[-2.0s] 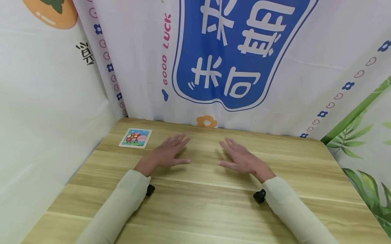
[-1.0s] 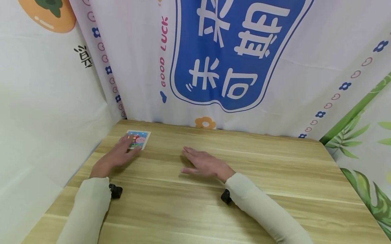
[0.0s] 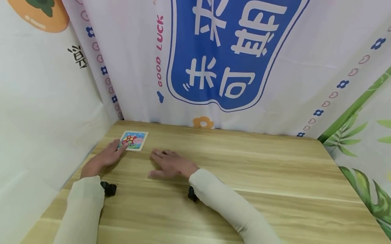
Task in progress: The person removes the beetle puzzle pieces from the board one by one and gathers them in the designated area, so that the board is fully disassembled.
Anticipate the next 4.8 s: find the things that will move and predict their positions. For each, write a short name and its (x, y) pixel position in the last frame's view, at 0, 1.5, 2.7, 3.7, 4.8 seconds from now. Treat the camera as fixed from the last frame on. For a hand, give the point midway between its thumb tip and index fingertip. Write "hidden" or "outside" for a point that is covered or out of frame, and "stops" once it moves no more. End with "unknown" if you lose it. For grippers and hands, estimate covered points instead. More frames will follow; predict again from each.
square wooden puzzle board: (133, 141) (133, 141) (143, 146) (200, 164) (205, 165)
left hand: (118, 141) (120, 146) (129, 151) (181, 174) (192, 168)
right hand: (145, 163) (131, 161) (144, 168) (210, 185) (216, 166)

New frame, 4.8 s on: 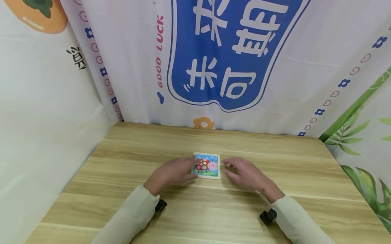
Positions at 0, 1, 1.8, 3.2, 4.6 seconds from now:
blue corner puzzle piece: (214, 159) (214, 159) (214, 158) (213, 158) (241, 156)
left hand: (194, 169) (205, 171) stops
right hand: (217, 167) (211, 160) (211, 161) (212, 156) (239, 151)

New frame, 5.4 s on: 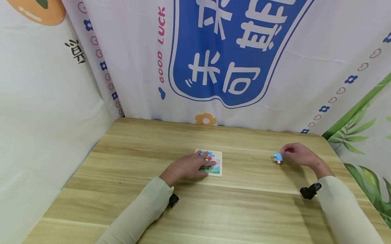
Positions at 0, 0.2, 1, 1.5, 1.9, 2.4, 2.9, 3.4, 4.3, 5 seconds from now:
blue corner puzzle piece: (278, 158) (283, 157) (290, 157) stops
right hand: (275, 153) (280, 152) (288, 154) (287, 153) (287, 153) (287, 153) (278, 149) (237, 151) (209, 159) (209, 158)

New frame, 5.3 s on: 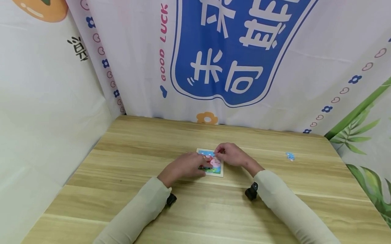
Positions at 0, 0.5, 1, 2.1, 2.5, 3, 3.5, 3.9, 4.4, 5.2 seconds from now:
blue puzzle piece with red edge: (210, 154) (208, 154) (208, 153) (236, 151) (256, 152) (269, 153) (271, 155) (272, 154) (272, 154) hidden
right hand: (210, 155) (207, 152) (206, 152) (233, 148) (253, 150) (266, 150) (268, 151) (269, 151) (268, 151) (242, 149)

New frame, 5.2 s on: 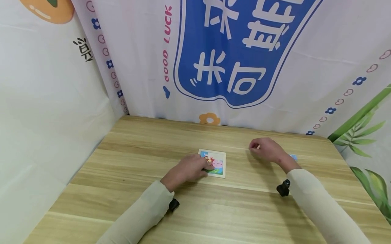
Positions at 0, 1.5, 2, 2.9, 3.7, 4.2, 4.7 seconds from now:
blue puzzle piece with spotted tab: (204, 154) (204, 154) (204, 154) (204, 155) (210, 151) (231, 149) (249, 151)
right hand: (244, 150) (203, 158) (202, 158) (201, 158) (208, 154) (229, 152) (247, 154)

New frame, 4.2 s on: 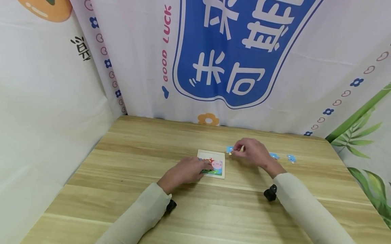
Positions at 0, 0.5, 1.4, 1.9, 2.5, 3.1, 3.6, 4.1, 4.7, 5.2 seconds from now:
blue puzzle piece with spotted tab: (230, 150) (248, 152) (251, 153) stops
pink beetle face puzzle piece: (218, 164) (218, 164) (218, 164) (218, 164) (218, 164) (218, 164) (217, 165) (217, 164) (218, 164) (226, 163)
right hand: (228, 152) (246, 154) (248, 156) (249, 154) (224, 163) (215, 166) (215, 166) (216, 162) (217, 160) (225, 159)

